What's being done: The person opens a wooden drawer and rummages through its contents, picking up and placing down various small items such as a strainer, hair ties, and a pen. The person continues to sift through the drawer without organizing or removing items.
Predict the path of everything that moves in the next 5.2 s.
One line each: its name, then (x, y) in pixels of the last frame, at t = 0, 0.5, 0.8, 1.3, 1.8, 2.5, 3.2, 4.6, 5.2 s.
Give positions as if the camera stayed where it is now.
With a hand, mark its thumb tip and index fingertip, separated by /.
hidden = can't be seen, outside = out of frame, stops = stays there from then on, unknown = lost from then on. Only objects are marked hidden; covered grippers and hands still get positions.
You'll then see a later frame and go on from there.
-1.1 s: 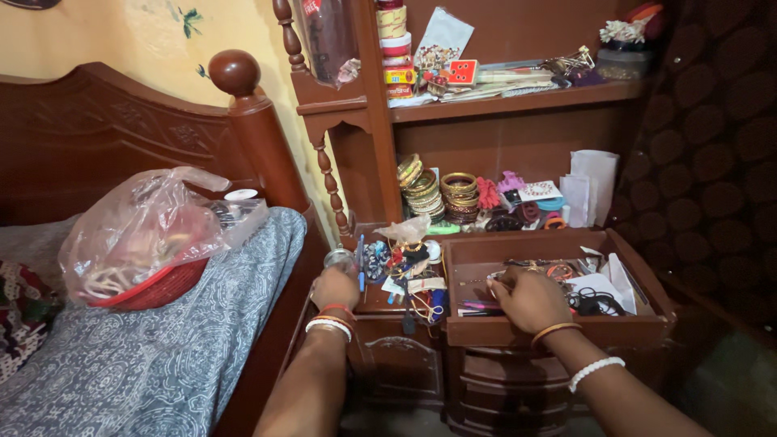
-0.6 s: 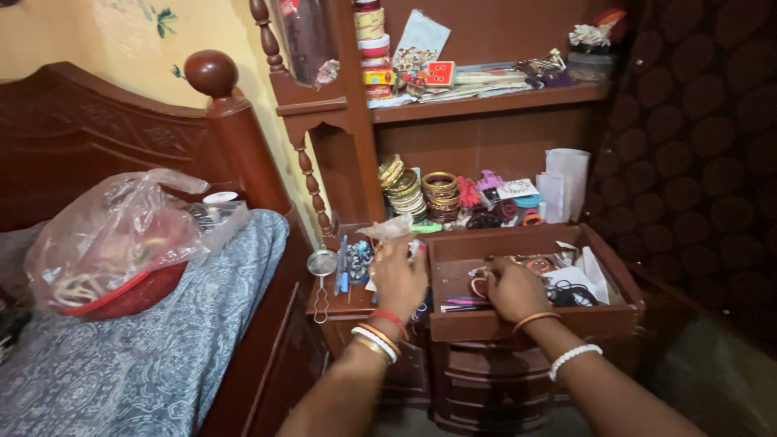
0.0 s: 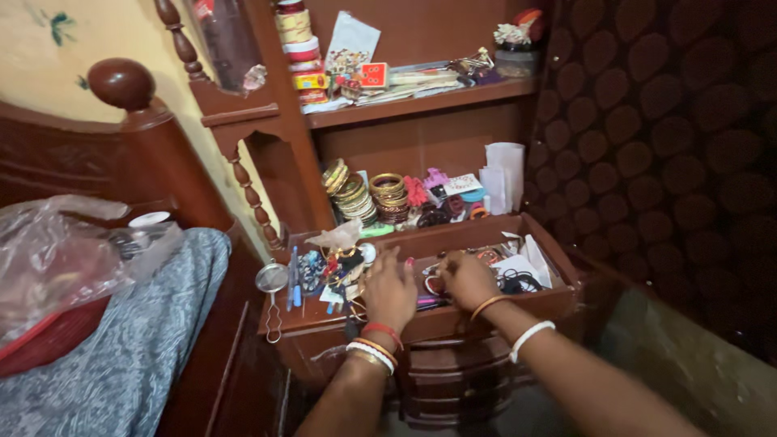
folded white paper: (535, 260) (535, 260) (537, 264) (537, 263) (526, 229) (430, 243) (427, 264) (418, 272) (428, 270)
left hand: (408, 264)/(396, 248) (407, 261)/(395, 249) (407, 261)/(395, 249) (406, 261)/(394, 251) (408, 261)/(396, 250) (415, 265)/(398, 245) (420, 271)/(410, 252) (406, 274)/(390, 248) (405, 271)/(406, 269)
right hand: (442, 271)/(446, 270) (527, 235)/(517, 229) (523, 239)/(522, 220) (519, 216)/(530, 229) (535, 196)/(534, 192) (462, 255)/(452, 246) (451, 275)/(443, 259) (432, 276)/(438, 277) (435, 268)/(437, 266)

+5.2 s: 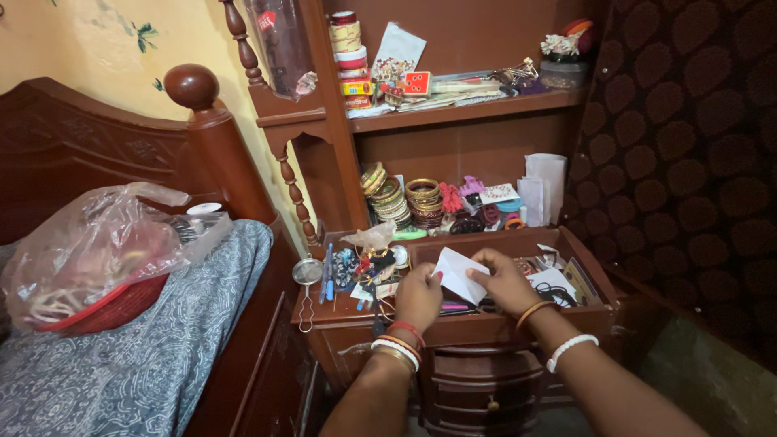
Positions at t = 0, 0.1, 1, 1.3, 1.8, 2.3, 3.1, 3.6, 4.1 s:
folded white paper: (460, 274) (459, 278) (458, 272) (459, 285) (464, 286) (460, 285) (485, 246) (471, 263) (463, 251)
left hand: (437, 273)/(438, 272) (433, 272)/(434, 269) (434, 270)/(437, 265) (440, 276)/(448, 269) (458, 282)/(452, 276) (454, 281)/(451, 275) (456, 254)/(454, 254) (445, 260)/(448, 266) (440, 253)/(446, 261)
right hand: (467, 274)/(469, 272) (468, 272)/(473, 270) (479, 265)/(490, 267) (461, 280)/(474, 270) (465, 279)/(470, 275) (463, 280)/(467, 278) (521, 230)/(527, 232) (507, 257)/(521, 235) (469, 287)/(474, 262)

